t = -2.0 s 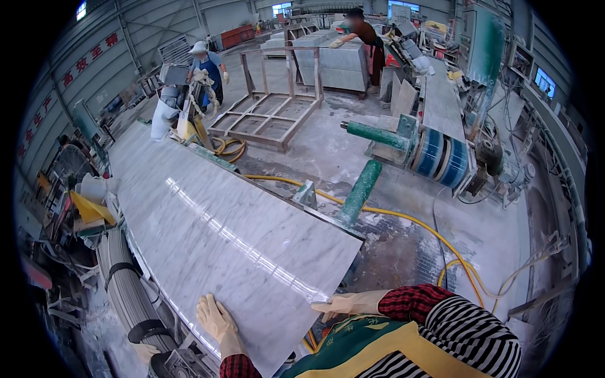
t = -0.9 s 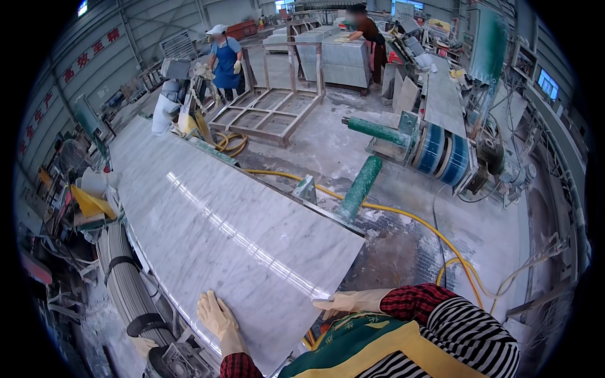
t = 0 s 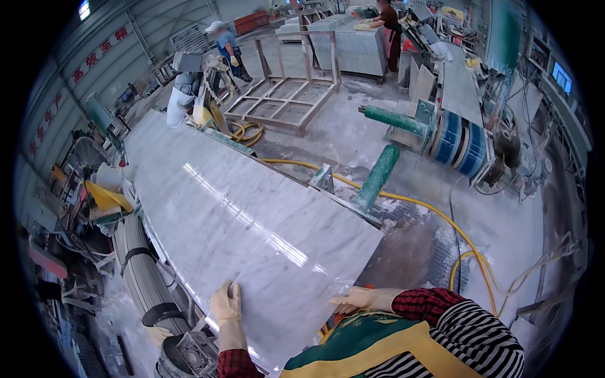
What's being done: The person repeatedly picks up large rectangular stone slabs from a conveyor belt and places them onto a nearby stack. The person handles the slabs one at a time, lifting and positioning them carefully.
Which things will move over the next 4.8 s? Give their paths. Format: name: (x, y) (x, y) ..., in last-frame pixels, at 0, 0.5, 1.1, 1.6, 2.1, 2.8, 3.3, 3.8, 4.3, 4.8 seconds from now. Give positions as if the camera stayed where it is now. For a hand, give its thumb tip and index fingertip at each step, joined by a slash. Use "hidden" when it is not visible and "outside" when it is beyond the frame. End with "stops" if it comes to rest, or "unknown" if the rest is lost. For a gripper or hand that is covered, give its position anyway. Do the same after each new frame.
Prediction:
white marble slab: (301, 282) (303, 270) (362, 196) (451, 160) (455, 167) (458, 154) (458, 150) stops
left hand: (238, 288)/(230, 284) (238, 299)/(221, 302) (291, 233)/(278, 247) (420, 172)/(409, 186) (429, 166)/(418, 179) (430, 154)/(423, 165) (428, 153)/(422, 162) (432, 146)/(426, 156) (427, 152)/(424, 161) (427, 154)/(425, 164)
right hand: (331, 301)/(337, 311) (327, 313)/(326, 327) (394, 221)/(386, 216) (472, 157)/(471, 157) (476, 170)/(471, 173) (478, 179)/(473, 187) (476, 171)/(472, 180) stops

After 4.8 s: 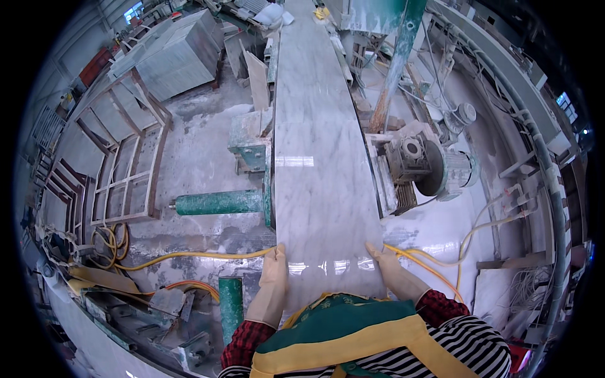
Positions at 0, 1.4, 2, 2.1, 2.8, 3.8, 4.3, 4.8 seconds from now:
white marble slab: (323, 201) (329, 218) (334, 208) (334, 208) (325, 200) (324, 196) stops
left hand: (280, 246)/(285, 250) (292, 269)/(295, 258) outside outside outside outside outside outside
right hand: (369, 245)/(367, 241) (344, 267)/(328, 246) (339, 263)/(324, 238) (339, 264)/(324, 238) (342, 262)/(324, 230) (336, 250)/(319, 229) (335, 246)/(317, 226) (334, 240)/(318, 221)

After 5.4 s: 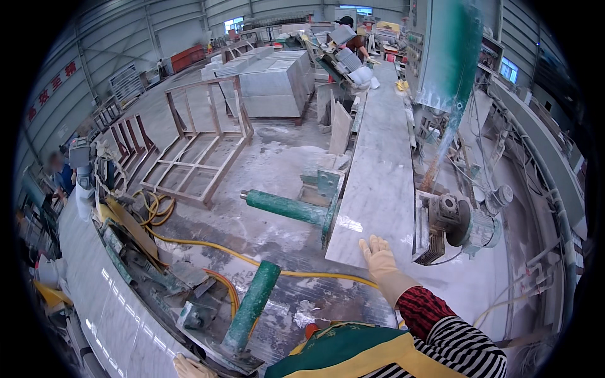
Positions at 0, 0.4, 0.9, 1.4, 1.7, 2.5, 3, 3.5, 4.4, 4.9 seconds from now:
white marble slab: (373, 218) (375, 217) (372, 214) (370, 211) (372, 208) (375, 211) (377, 206) (379, 205) (377, 206) (381, 203)
left hand: (189, 360)/(179, 356) (190, 359)/(180, 357) (194, 359)/(184, 356) (195, 361)/(186, 357) (196, 363)/(186, 359) (197, 365)/(186, 361) (197, 366)/(188, 362) (199, 368)/(188, 364) outside outside
right hand: (371, 258)/(363, 240) (374, 258)/(365, 238) (369, 261)/(368, 236) (346, 247)/(342, 235) (348, 246)/(344, 236) (342, 242)/(340, 231) (388, 244)/(392, 234) (393, 247)/(392, 241) (336, 229)/(335, 223) (364, 234)/(362, 229)

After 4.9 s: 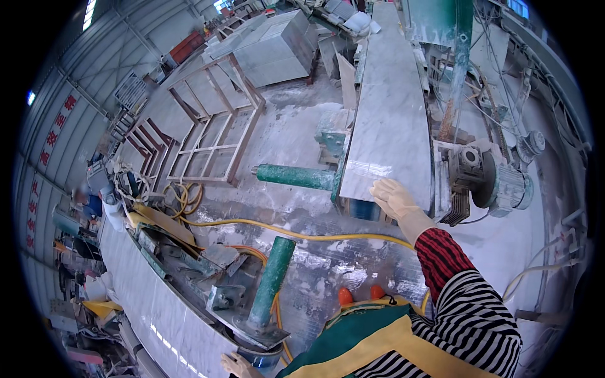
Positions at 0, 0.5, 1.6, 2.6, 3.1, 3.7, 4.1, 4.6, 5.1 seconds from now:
white marble slab: (389, 164) (388, 166) (354, 173) stops
white marble slab: (197, 352) (197, 352) (197, 352) (200, 364) (202, 365) (214, 367) (217, 367) (213, 369) (208, 370)
left hand: (233, 352)/(222, 353) (239, 353)/(227, 351) outside (206, 375)/(194, 371) (199, 371)/(188, 366) (197, 371)/(187, 367) (196, 371)/(187, 368) (202, 377)/(193, 373) outside
right hand: (378, 198)/(375, 193) (435, 203)/(432, 196) (245, 355)/(238, 349) (240, 353)/(231, 348) (229, 340)/(219, 331) (210, 316)/(198, 308) (218, 319)/(205, 309) (254, 341)/(241, 330) (252, 349)/(243, 339)

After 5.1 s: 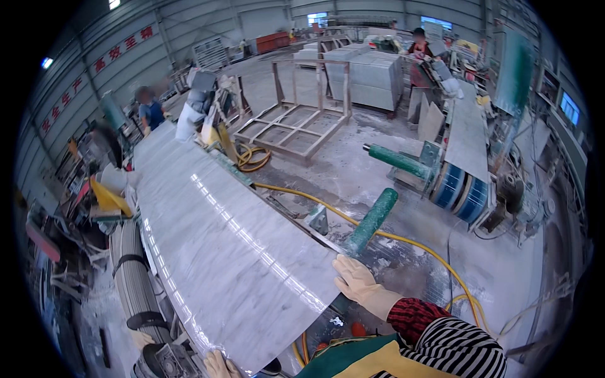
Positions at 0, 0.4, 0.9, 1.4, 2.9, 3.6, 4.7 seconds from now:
white marble slab: (257, 301) (262, 301) (257, 305) (273, 297) (283, 305) (287, 305) (289, 312)
left hand: (228, 361)/(216, 351) (219, 347)/(207, 338) (236, 374)/(223, 364) (231, 334)/(219, 322) (223, 298)/(215, 287) (224, 300)/(217, 291) (225, 302)/(220, 296)
right hand: (338, 279)/(337, 262) (338, 279)/(338, 262) (343, 281)/(342, 264) (353, 302)/(359, 293) (318, 319)/(329, 328) (318, 323)/(325, 329) (321, 326)/(330, 332)

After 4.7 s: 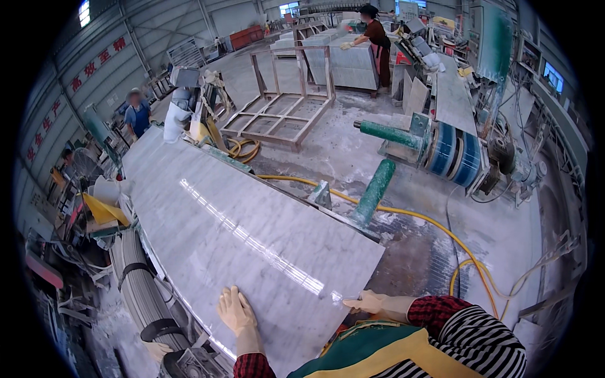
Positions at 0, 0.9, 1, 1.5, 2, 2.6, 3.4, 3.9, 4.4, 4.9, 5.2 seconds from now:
white marble slab: (307, 295) (308, 291) (306, 292) (339, 260) (415, 161) (451, 190) (455, 166) (451, 164) (452, 160) stops
left hand: (240, 295)/(235, 289) (251, 294)/(243, 302) (250, 297)/(239, 303) (265, 295)/(247, 307) (363, 181)/(352, 196) (427, 188)/(414, 198) (427, 167)/(425, 179) (420, 179)/(417, 188) (421, 177)/(420, 188) (427, 171)/(422, 182) (426, 173)/(422, 183)
right hand: (342, 303)/(350, 309) (344, 301)/(341, 308) (342, 302)/(337, 308) (369, 284)/(361, 289) (445, 173)/(441, 172) (467, 184)/(467, 182) (473, 189)/(471, 197) (470, 186)/(470, 195) (471, 182)/(471, 191) stops

